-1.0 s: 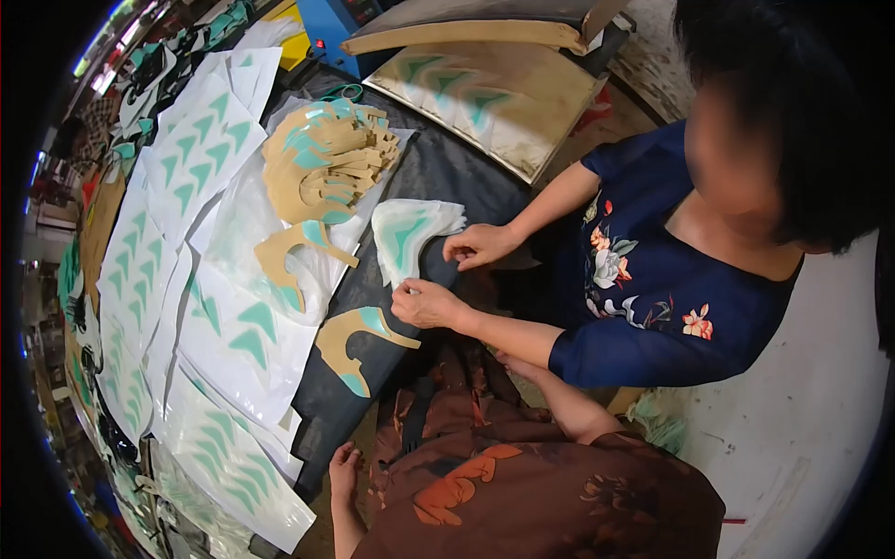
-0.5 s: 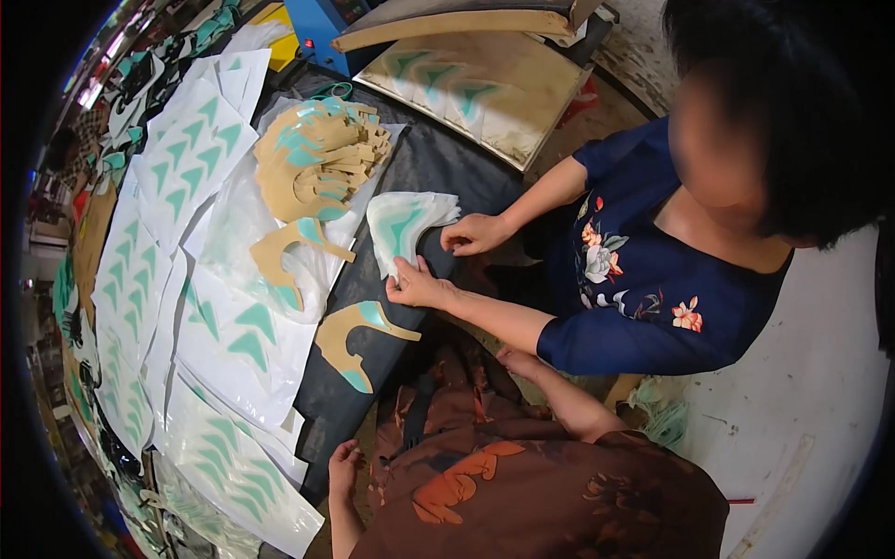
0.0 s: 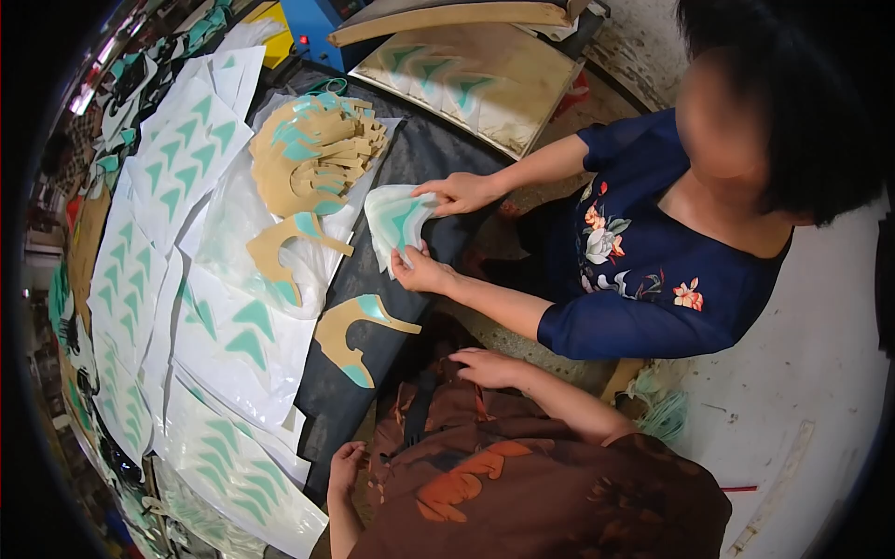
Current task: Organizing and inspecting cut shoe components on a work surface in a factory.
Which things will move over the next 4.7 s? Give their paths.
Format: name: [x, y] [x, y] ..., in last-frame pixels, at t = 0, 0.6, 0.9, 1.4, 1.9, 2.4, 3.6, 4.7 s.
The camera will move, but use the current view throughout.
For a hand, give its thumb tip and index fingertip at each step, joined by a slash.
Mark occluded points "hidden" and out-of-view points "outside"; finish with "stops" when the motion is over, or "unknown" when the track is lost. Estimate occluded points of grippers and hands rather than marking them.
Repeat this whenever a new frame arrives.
white shoe piece with teal chevron: [399, 219] [460, 234] [499, 231] [543, 162] [528, 123] [508, 117] [489, 112] [489, 113]
right hand: [461, 373]/[451, 355] [454, 129]/[452, 137] [448, 141]/[446, 150] [458, 327]/[458, 323] [507, 331]/[506, 333] [495, 325]/[496, 326] stops

